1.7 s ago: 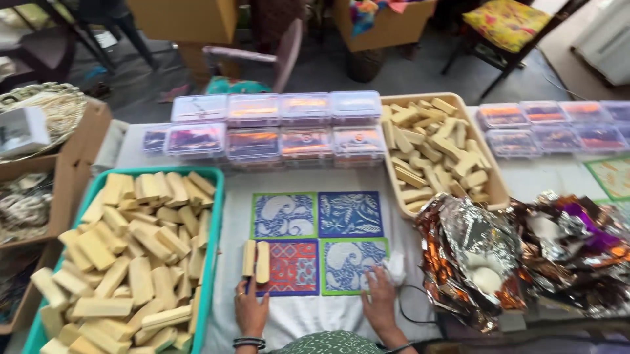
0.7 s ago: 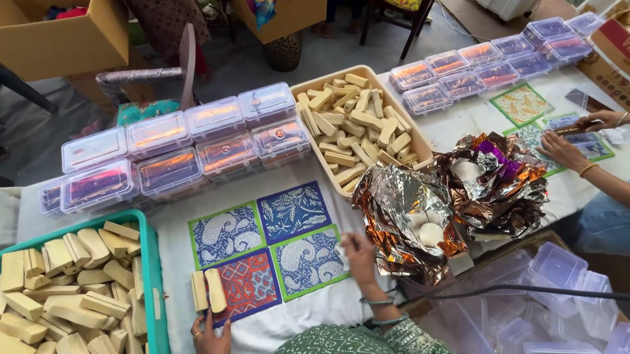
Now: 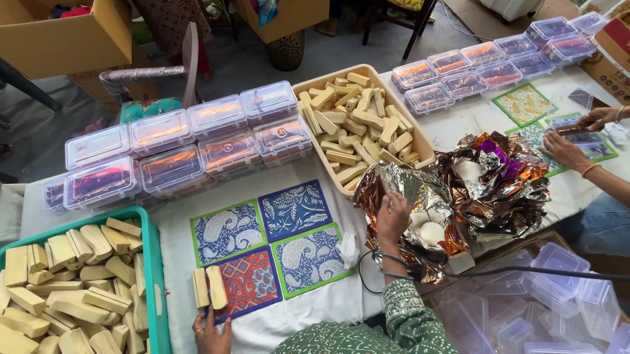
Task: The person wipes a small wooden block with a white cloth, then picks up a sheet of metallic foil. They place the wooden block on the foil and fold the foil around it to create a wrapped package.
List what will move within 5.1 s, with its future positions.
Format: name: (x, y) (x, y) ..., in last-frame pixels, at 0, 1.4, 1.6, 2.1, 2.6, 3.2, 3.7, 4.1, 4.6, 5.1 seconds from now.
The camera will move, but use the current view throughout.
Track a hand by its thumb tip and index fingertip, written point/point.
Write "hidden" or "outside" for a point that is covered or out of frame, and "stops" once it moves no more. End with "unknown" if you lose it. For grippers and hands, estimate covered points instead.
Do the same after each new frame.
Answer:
small wooden block: (217, 287) (217, 287) (217, 287) (217, 287) (217, 287) (217, 287) (217, 287) (217, 287) (215, 282) (243, 249)
copper and silver foil sheet: (394, 189) (265, 262) (268, 264) (262, 257) (258, 256) (260, 253) (261, 245) (261, 253) (263, 246) (261, 260)
left hand: (230, 320)/(211, 304) (251, 263)/(252, 257) (264, 267)/(255, 257) (266, 281)/(255, 268) (268, 282)/(256, 272) (264, 282)/(248, 272) (268, 258)/(266, 246) (291, 277)/(267, 246) (284, 263)/(277, 245) (289, 284)/(270, 252)
right hand: (384, 199)/(389, 194) (286, 272)/(285, 267) (288, 272)/(287, 267) (283, 252)/(279, 239) (274, 258)/(277, 249) (279, 265)/(273, 257) (287, 268)/(286, 265) (292, 287)/(289, 280) (221, 286)/(202, 284) (247, 257)/(239, 243)

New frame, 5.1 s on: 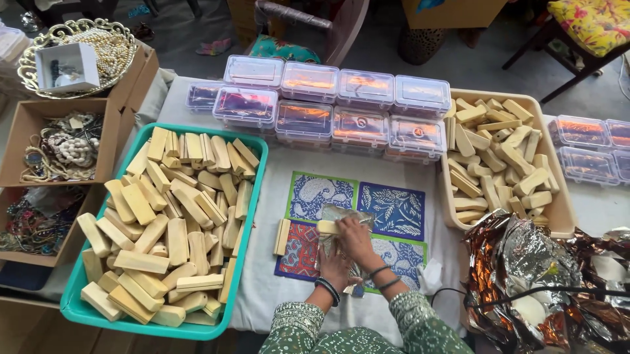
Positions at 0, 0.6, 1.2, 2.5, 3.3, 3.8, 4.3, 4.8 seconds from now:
small wooden block: (331, 227) (343, 221) (344, 221) (345, 224) (343, 230) stops
copper and silver foil sheet: (343, 246) (338, 245) (339, 243) (339, 234) (338, 241) (345, 254) (350, 243) (349, 242)
left hand: (361, 281)/(353, 243) (363, 283)/(358, 247) (361, 285)/(364, 258) (343, 245)/(347, 236) (356, 265)/(353, 263) (343, 242)/(347, 229) (340, 258)/(349, 235) (344, 258)/(347, 236)
right hand: (336, 239)/(335, 222) (351, 231)/(348, 215) (349, 231)/(348, 215) (359, 225)/(356, 221) (361, 236)/(359, 229) (362, 243)/(359, 234) (381, 235)/(383, 231) (376, 243)/(376, 238)

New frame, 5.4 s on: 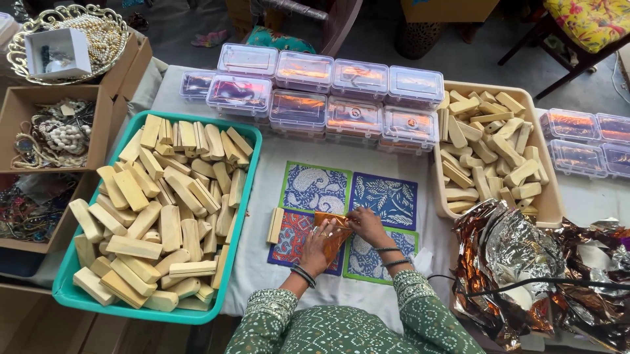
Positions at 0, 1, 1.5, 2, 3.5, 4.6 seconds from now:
left hand: (335, 249)/(342, 228) (345, 283)/(346, 258) (345, 278)/(343, 251) (343, 289)/(346, 255) (343, 265)/(345, 265) (341, 279)/(348, 266)
right hand: (346, 223)/(347, 216) (345, 221)/(348, 207) (344, 223)/(347, 212) (342, 229)/(346, 221) (342, 231)/(347, 222) (342, 241)/(344, 223)

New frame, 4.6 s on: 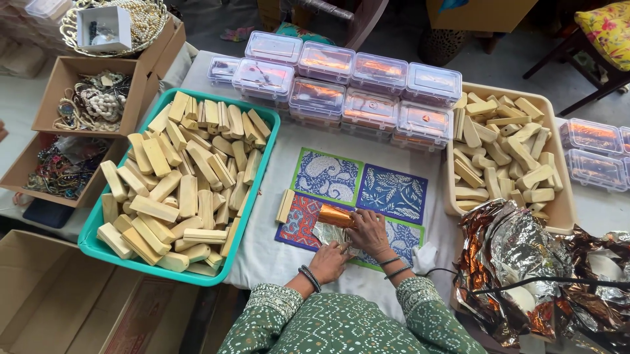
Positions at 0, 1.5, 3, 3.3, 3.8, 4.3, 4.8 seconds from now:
small wooden block: (337, 216) (341, 202) (344, 200) (345, 195) (342, 199) stops
left hand: (344, 268)/(351, 256) (339, 273)/(350, 257) (348, 273)/(353, 256) (346, 273)/(352, 253) (347, 273)/(352, 255) (346, 272)/(352, 255) (347, 280)/(357, 259)
right hand: (348, 230)/(352, 212) (353, 206)/(351, 193) (354, 210)/(354, 195) (355, 208)/(354, 191) (352, 209)/(348, 195) (352, 211)/(349, 198) (357, 198)/(362, 187)

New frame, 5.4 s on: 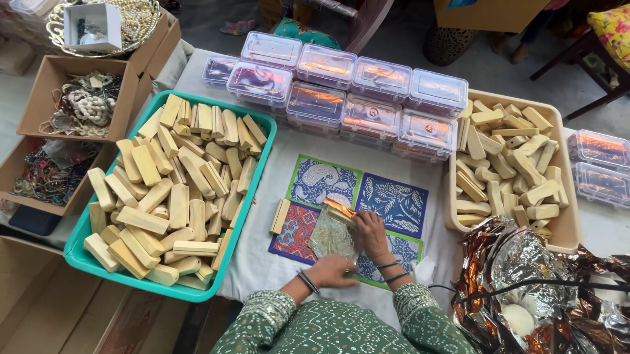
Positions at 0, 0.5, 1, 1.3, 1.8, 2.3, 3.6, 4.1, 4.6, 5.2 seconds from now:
small wooden block: (342, 214) (343, 218) (346, 222) (340, 218) (340, 219) (341, 219) (338, 220) (338, 221) (336, 227) (336, 229)
copper and silver foil sheet: (335, 232) (343, 241) (347, 234) (340, 232) (340, 232) (343, 231) (334, 236) (334, 239) (333, 245) (333, 247)
left hand: (356, 284)/(354, 272) (339, 239)/(346, 216) (340, 242)/(345, 220) (334, 244)/(345, 219) (324, 249)/(340, 227) (328, 249)/(339, 227) (345, 277)/(347, 253) (349, 302)/(350, 271) (352, 309)/(354, 284) (351, 309)/(354, 284)
right hand: (357, 226)/(354, 217) (362, 240)/(357, 221) (371, 215)/(373, 210) (355, 222)/(357, 216) (353, 224)/(355, 216) (362, 229)/(366, 216) (352, 229)/(354, 219) (351, 232)/(354, 224) (350, 237)/(353, 229) (349, 241)/(351, 229)

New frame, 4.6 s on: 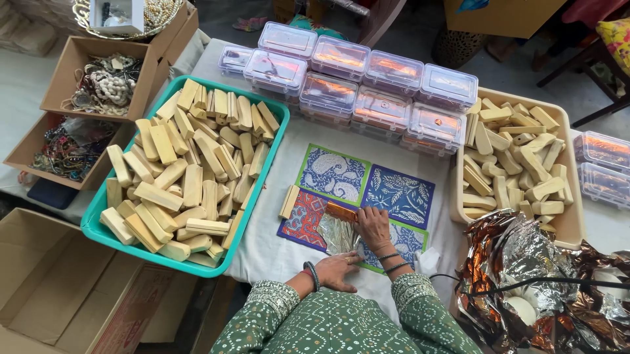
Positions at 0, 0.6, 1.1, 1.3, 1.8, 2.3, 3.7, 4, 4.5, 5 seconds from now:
right hand: (354, 223)/(358, 214) (354, 225)/(356, 214) (351, 231)/(354, 218) (349, 228)/(351, 217) (352, 223)/(351, 211) (354, 219)/(351, 209) (344, 225)/(346, 216) (342, 225)/(345, 213) (346, 215)/(343, 197) (349, 214)/(341, 197)

